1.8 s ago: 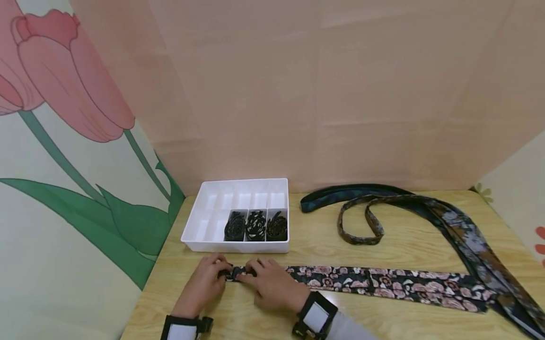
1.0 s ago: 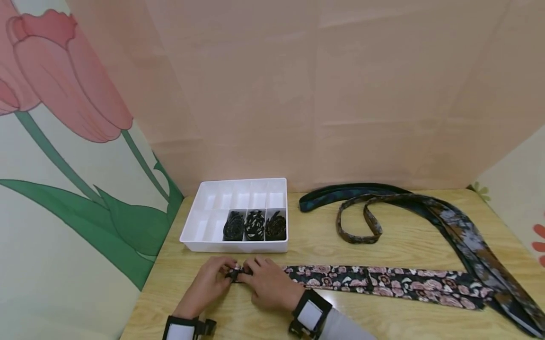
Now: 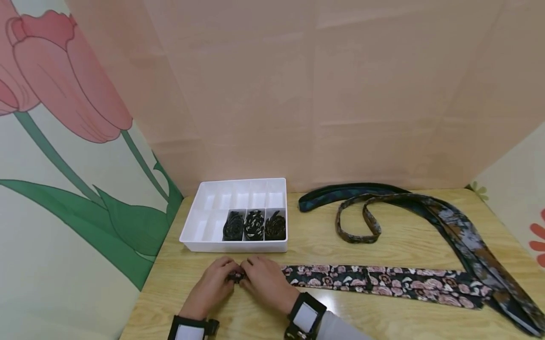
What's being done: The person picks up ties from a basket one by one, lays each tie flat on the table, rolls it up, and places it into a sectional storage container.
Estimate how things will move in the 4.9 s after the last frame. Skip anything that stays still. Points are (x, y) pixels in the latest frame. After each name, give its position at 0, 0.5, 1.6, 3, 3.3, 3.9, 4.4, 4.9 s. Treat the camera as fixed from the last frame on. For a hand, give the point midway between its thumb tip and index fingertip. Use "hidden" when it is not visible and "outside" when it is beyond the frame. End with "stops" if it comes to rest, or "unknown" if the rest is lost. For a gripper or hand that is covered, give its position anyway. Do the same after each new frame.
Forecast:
left hand: (249, 275) (255, 275) (272, 280) (287, 284) (289, 282) (292, 282) stops
right hand: (256, 275) (260, 277) (275, 279) (289, 282) (292, 282) (294, 280) stops

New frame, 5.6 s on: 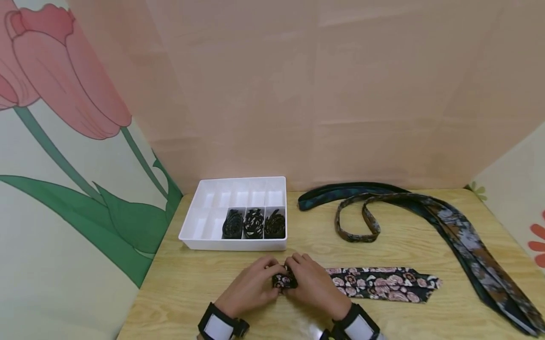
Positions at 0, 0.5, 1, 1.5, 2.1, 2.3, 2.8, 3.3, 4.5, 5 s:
black tie with pink floral pattern: (354, 281) (348, 282) (346, 283) (342, 281) (285, 286) (286, 285) (286, 286) (287, 282) (294, 283) (295, 287)
left hand: (297, 282) (298, 283) (299, 284) (300, 286) (301, 286) (301, 286) (303, 286) (303, 282) (307, 284) (311, 289)
right hand: (298, 281) (299, 282) (302, 284) (301, 284) (301, 285) (301, 286) (301, 287) (301, 285) (310, 286) (310, 286)

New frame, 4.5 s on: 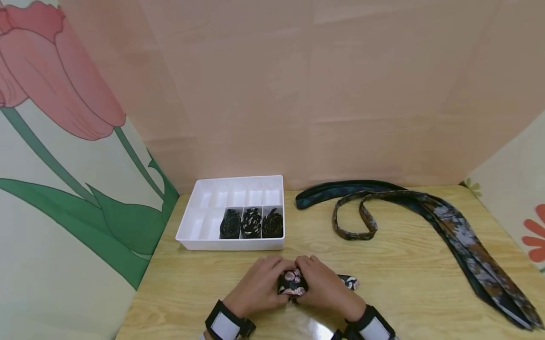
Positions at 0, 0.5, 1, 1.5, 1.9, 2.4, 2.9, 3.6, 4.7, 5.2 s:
black tie with pink floral pattern: (292, 282) (293, 286) (295, 287) (295, 288) (298, 291) (300, 289) (298, 279) (293, 272) (274, 238) (267, 189)
left hand: (306, 283) (309, 288) (311, 287) (311, 286) (316, 290) (312, 281) (315, 269) (310, 271) (291, 237) (282, 188)
right hand: (308, 285) (309, 285) (311, 287) (310, 287) (312, 287) (317, 290) (312, 276) (314, 272) (314, 240) (296, 224)

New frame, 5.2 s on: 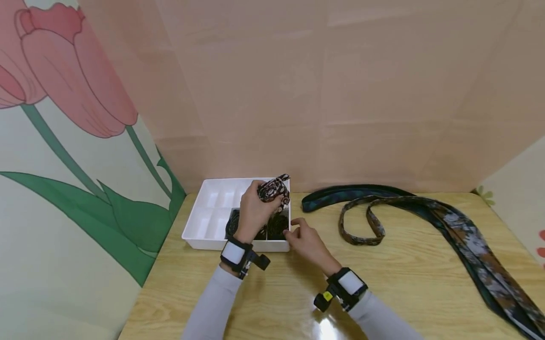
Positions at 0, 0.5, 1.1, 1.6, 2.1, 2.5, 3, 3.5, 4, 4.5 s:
brown tie with gray-blue flowers: (444, 212) (444, 212) (444, 212) (444, 212) (444, 212) (444, 212) (444, 212) (427, 207) (411, 223) (393, 242)
left hand: (289, 190) (294, 184) (292, 188) (295, 194) (294, 197) (292, 197) (298, 216) (325, 260) (319, 266) (285, 260)
right hand: (302, 226) (301, 228) (301, 228) (301, 228) (301, 228) (314, 233) (364, 237) (342, 258) (337, 260) (373, 258)

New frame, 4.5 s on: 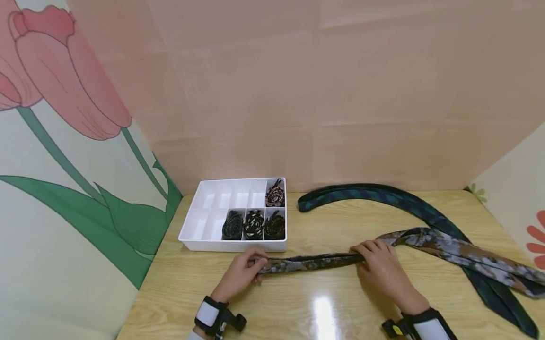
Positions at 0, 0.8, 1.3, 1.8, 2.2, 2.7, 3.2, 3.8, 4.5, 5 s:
brown tie with gray-blue flowers: (387, 240) (349, 258) (349, 260) (349, 262) (349, 263) (347, 264) (346, 264) (345, 265) (349, 263) (352, 263)
left hand: (282, 260) (236, 252) (230, 254) (223, 254) (222, 253) (215, 253) (209, 252) (212, 257) (223, 253) (224, 255)
right hand: (369, 256) (404, 250) (422, 259) (463, 270) (470, 277) (471, 278) (474, 267) (440, 255) (327, 268) (327, 267)

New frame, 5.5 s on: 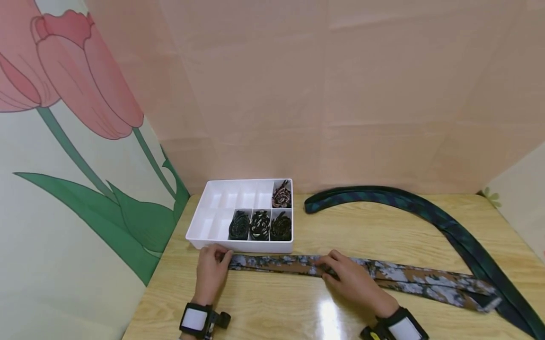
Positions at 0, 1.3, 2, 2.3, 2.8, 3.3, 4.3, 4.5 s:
brown tie with gray-blue flowers: (360, 267) (365, 269) (366, 269) (366, 270) (368, 270) (371, 270) (369, 275) (366, 276)
left hand: (242, 254) (257, 264) (262, 267) (261, 270) (266, 269) (271, 270) (279, 271) (279, 272)
right hand: (332, 271) (292, 277) (265, 270) (266, 268) (269, 269) (273, 269) (281, 270) (281, 271)

